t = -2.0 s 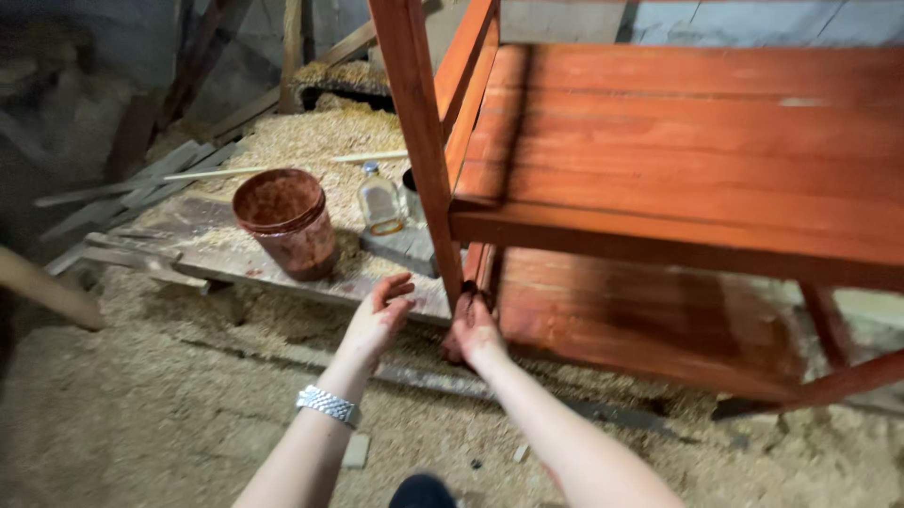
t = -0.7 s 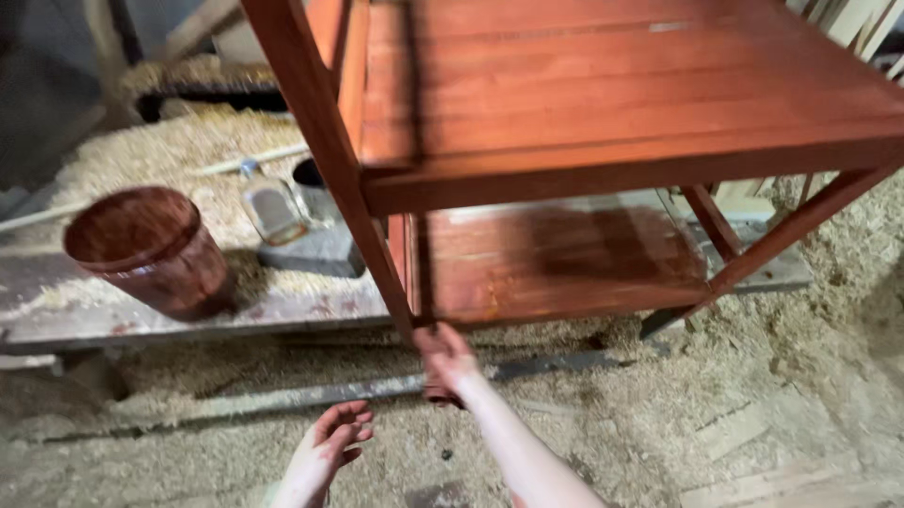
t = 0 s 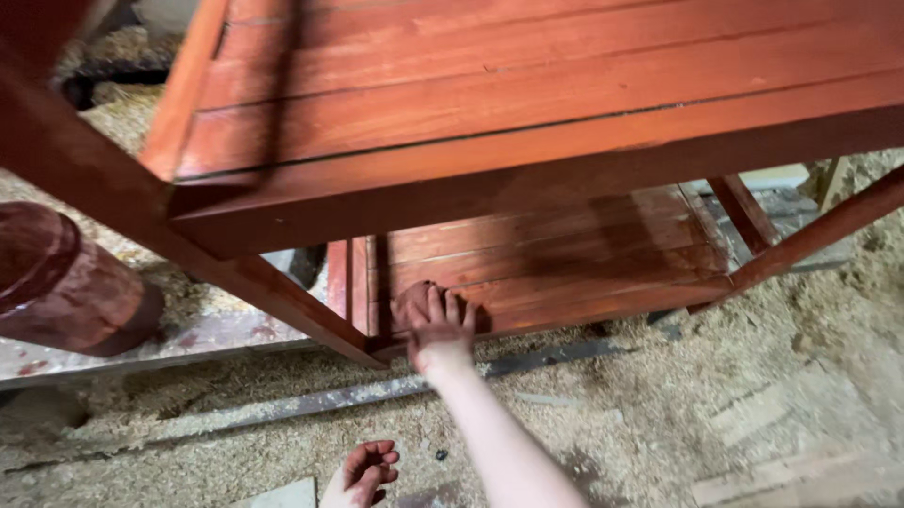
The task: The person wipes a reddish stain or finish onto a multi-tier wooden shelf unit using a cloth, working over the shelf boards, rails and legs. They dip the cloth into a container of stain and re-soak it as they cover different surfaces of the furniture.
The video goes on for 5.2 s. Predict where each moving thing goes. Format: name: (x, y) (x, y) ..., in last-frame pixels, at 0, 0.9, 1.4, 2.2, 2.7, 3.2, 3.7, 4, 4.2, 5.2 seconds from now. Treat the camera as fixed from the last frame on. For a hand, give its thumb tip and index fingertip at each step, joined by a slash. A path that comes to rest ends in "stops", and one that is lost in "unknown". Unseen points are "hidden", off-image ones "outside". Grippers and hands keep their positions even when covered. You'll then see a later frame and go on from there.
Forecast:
reddish-brown stained cloth: (421, 306) (397, 309) (628, 275) (549, 297) (700, 271) (491, 301) (405, 339) (477, 386) (463, 440) (391, 285)
left hand: (382, 463)/(389, 444) (345, 452)/(355, 432) (442, 442)/(447, 425) (463, 434)/(467, 421) (438, 467)/(441, 450) (390, 500)/(397, 476) outside/(358, 498) (388, 485)/(395, 472) (434, 428)/(425, 407) (372, 478)/(374, 458)
right hand: (406, 333)/(412, 298) (395, 343)/(386, 317) (621, 298)/(628, 295) (573, 349)/(542, 305) (673, 304)/(685, 271) (481, 340)/(480, 315) (416, 352)/(404, 319) (501, 388)/(492, 367) (490, 433)/(467, 420) (378, 310)/(372, 268)

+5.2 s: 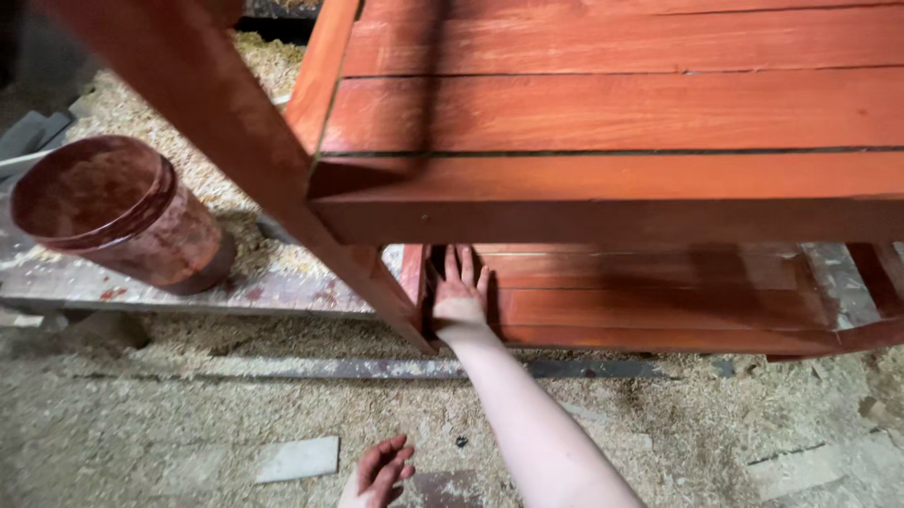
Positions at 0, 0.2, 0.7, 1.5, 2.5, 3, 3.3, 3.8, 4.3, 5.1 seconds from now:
reddish-brown stained cloth: (449, 271) (446, 274) (564, 265) (778, 277) (814, 291) (728, 295) (572, 376) (489, 312) (467, 286) (675, 286)
left hand: (401, 456)/(404, 436) (412, 462)/(416, 445) (471, 409)/(474, 394) (484, 438)/(486, 423) (471, 462)/(473, 444) (484, 430)/(493, 422) (552, 366)/(548, 347) (481, 292)/(463, 274) (480, 316)/(454, 267) (680, 333)/(683, 277)
right hand: (432, 294)/(433, 251) (435, 291)/(430, 255) (557, 277)/(554, 246) (755, 290)/(764, 248) (781, 287)/(803, 253) (732, 338)/(731, 296) (605, 385)/(613, 342) (595, 421)/(614, 381) (603, 431)/(630, 406) (755, 406)/(774, 394)

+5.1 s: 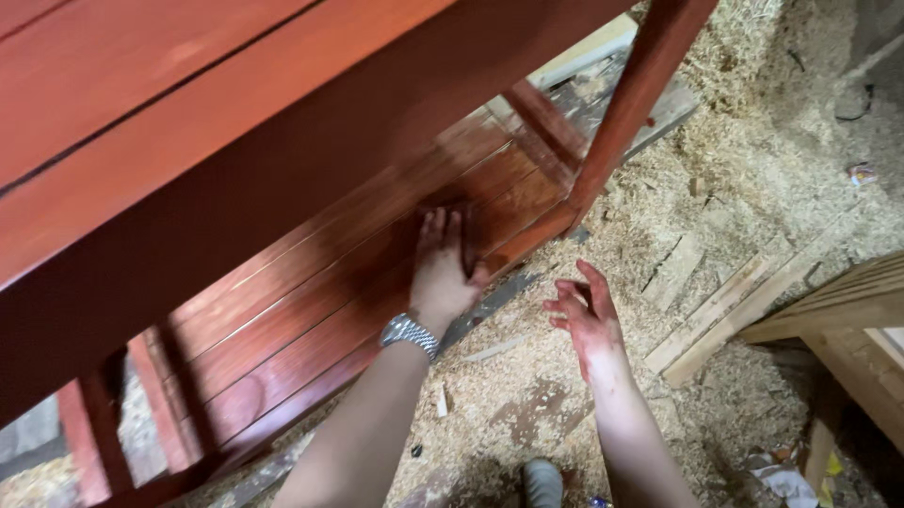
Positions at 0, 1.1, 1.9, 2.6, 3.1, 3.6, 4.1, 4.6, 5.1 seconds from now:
reddish-brown stained cloth: (449, 227) (540, 169) (263, 346) (279, 307) (489, 166) (524, 156) (518, 153) (522, 177) (542, 176)
left hand: (478, 266)/(451, 213) (562, 202)/(559, 174) (241, 361)/(235, 316) (310, 337)/(279, 306) (505, 200)/(510, 166) (533, 179)/(542, 153) (537, 185)/(526, 144) (542, 218)/(509, 151) (566, 219)/(524, 157)
right hand: (565, 292)/(581, 265) (579, 361)/(575, 344) (554, 406)/(549, 388) (530, 420)/(523, 403) (573, 419)/(569, 401) (576, 423)/(572, 402) (621, 346)/(614, 335) (554, 124)/(550, 115) (544, 122)/(553, 104)

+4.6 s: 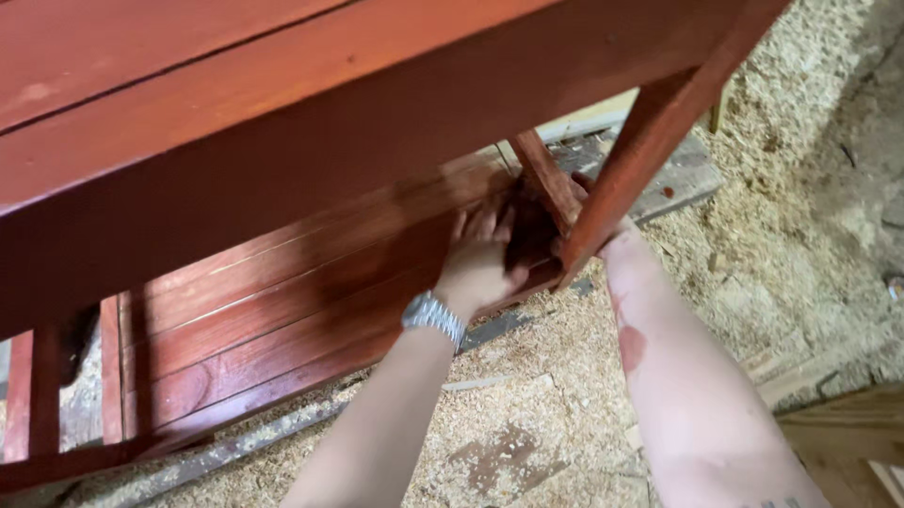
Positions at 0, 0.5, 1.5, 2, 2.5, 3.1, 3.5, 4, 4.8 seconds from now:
reddish-brown stained cloth: (520, 223) (543, 226) (504, 433) (541, 218) (351, 327) (557, 202) (414, 265) (287, 366) (289, 318)
left hand: (531, 268)/(512, 195) (558, 274)/(528, 203) (494, 434)/(484, 391) (363, 451)/(356, 420) (297, 497)/(301, 466) outside/(289, 498) outside outside outside
right hand: (567, 176)/(566, 165) (556, 172)/(570, 155) (506, 425)/(518, 377) (554, 247)/(545, 208) (355, 339)/(358, 322) (554, 215)/(553, 192) (413, 271)/(420, 254) (289, 344)/(296, 306) (269, 311)/(262, 292)

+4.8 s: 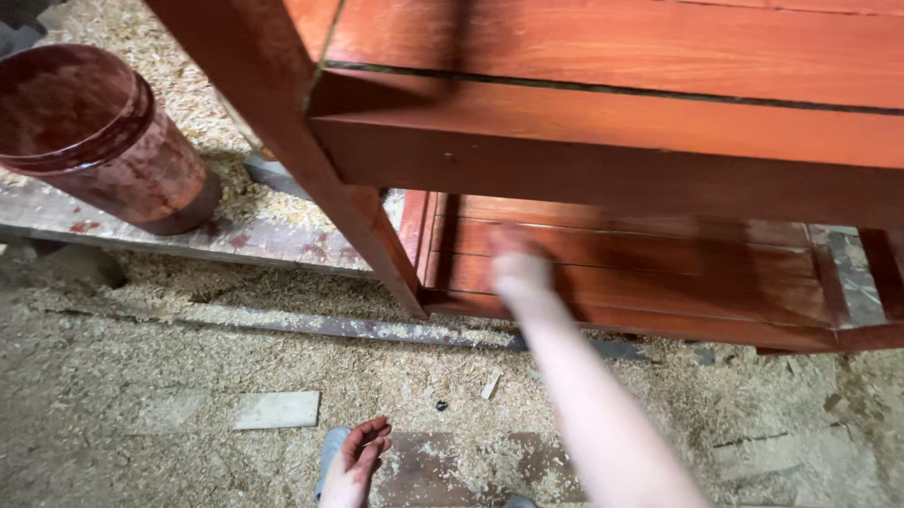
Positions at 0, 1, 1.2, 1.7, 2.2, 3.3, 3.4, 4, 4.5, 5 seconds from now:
reddish-brown stained cloth: (511, 254) (419, 238) (429, 214) (434, 244) (436, 216) (389, 256) (395, 285) (406, 313) (504, 322) (671, 343)
left hand: (380, 439)/(383, 419) (390, 441)/(393, 420) (387, 437)/(388, 417) (401, 435)/(403, 415) (386, 441)/(389, 420) (406, 419)/(410, 397) (404, 423)/(408, 402) (357, 435)/(365, 420) (397, 399)/(404, 387) (476, 405)/(480, 396)
right hand: (500, 240)/(499, 222) (439, 283)/(407, 259) (442, 222)/(406, 208) (462, 285)/(416, 257) (440, 213)/(419, 194) (381, 283)/(401, 226) (382, 299)/(406, 238) (430, 310)/(417, 301) (535, 307)/(530, 288) (714, 330)/(708, 317)

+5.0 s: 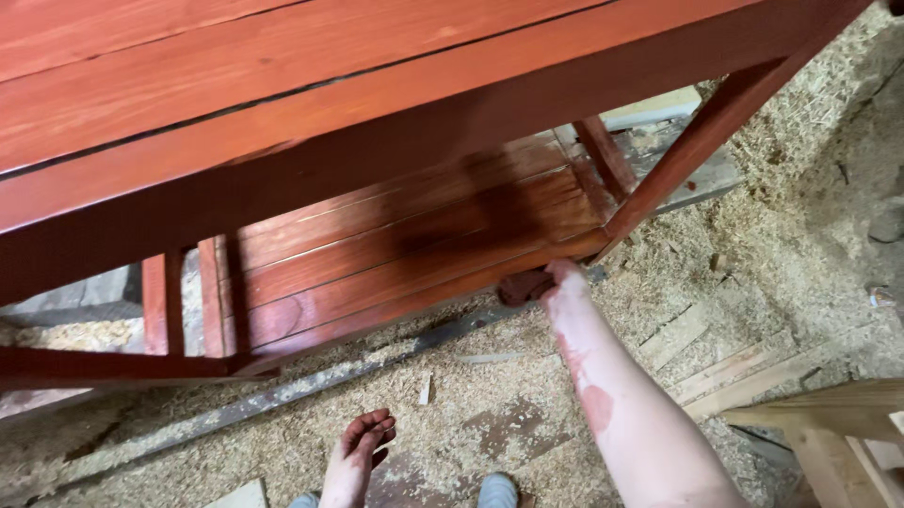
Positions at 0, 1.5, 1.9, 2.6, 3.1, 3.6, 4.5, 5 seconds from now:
reddish-brown stained cloth: (525, 286) (661, 174) (600, 250) (562, 314) (556, 312) (626, 283) (642, 229) (582, 175)
left hand: (376, 427)/(384, 415) (420, 401)/(425, 391) (409, 403)/(414, 392) (549, 311)/(537, 286) (538, 307)/(525, 283) (616, 283)/(597, 248) (580, 339)/(562, 316) (583, 264)/(567, 251)
right hand: (552, 259)/(546, 249) (667, 184)/(635, 161) (597, 282)/(580, 237) (584, 293)/(592, 270) (597, 278)/(600, 261) (634, 217)/(615, 203) (682, 207)/(652, 193) (573, 182)/(561, 130)

